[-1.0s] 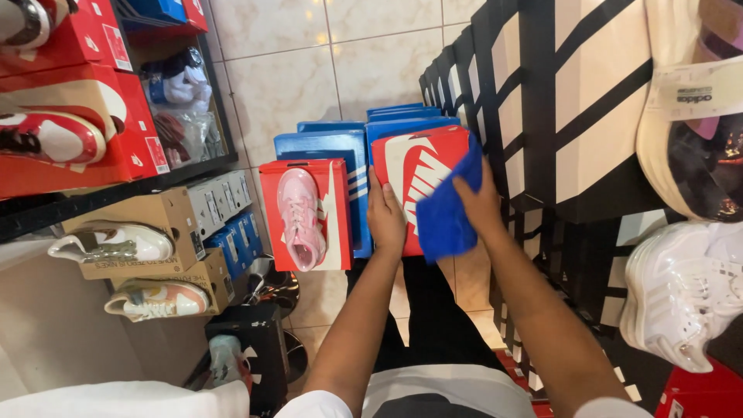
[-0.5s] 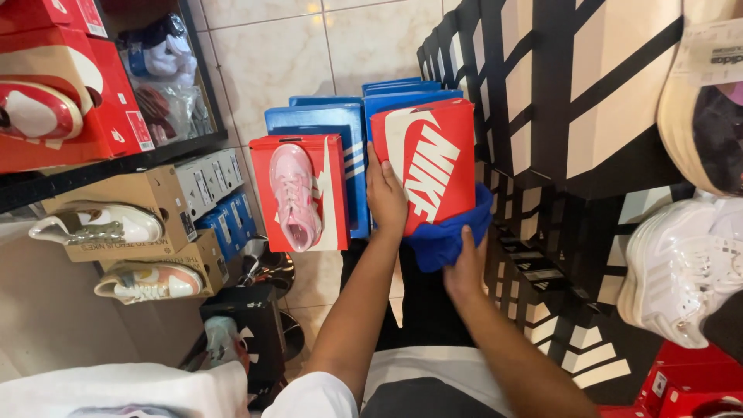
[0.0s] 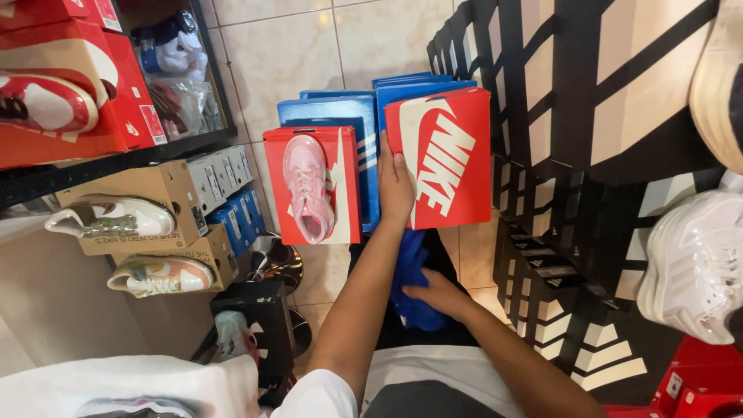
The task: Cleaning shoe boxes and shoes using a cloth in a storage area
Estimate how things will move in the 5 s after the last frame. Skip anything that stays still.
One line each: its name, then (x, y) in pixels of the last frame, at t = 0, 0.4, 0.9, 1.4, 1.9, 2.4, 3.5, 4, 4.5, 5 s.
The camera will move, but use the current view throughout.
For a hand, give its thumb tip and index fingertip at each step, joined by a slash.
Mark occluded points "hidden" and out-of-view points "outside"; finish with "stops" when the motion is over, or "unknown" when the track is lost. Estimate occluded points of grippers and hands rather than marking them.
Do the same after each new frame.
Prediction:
blue cloth: (412, 284) (436, 241) (404, 164) (389, 206) (451, 197) (512, 208) (497, 181) (493, 173) (347, 270) (414, 250)
red Nike shoe box: (440, 159) (439, 159) (449, 159) (432, 172) (429, 178) (458, 180) (466, 187) (463, 180) (420, 184) (431, 180)
left hand: (400, 157)/(384, 133) (443, 276)/(435, 218) (393, 136)/(380, 127) (382, 189)/(363, 178) (455, 199)/(433, 159) (521, 235)/(522, 196) (507, 201)/(513, 173) (499, 189)/(499, 158) (311, 273)/(334, 258) (413, 210)/(378, 186)
right hand: (401, 287)/(402, 270) (453, 256)/(433, 228) (448, 181)/(448, 154) (436, 195)/(438, 164) (465, 258)/(485, 176) (531, 254)/(524, 202) (540, 260)/(535, 217) (542, 248)/(537, 203) (402, 221)/(434, 166) (433, 204)/(463, 168)

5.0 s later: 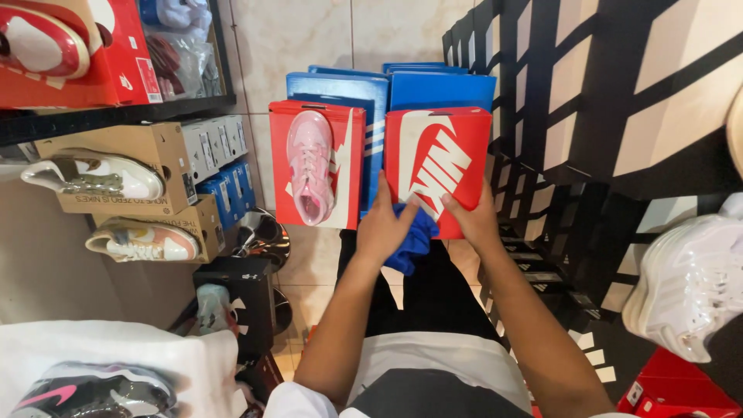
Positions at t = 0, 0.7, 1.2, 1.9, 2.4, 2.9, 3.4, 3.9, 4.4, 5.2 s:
blue cloth: (412, 240) (347, 342) outside outside outside outside outside outside (324, 380) (423, 223)
red Nike shoe box: (438, 171) (439, 256) outside outside outside outside outside outside outside hidden
blue Adidas shoe box: (441, 92) (441, 92) (441, 92) (441, 92) (441, 92) (441, 92) (441, 92) (441, 92) (441, 92) (425, 132)
left hand: (417, 200)/(383, 172) (331, 300)/(349, 288) outside outside outside outside outside outside (273, 410)/(267, 379) (442, 87)/(422, 62)
right hand: (436, 195)/(470, 163) (475, 285)/(490, 225) outside/(235, 393) outside outside outside outside outside (341, 351)/(346, 323) (441, 189)/(408, 205)

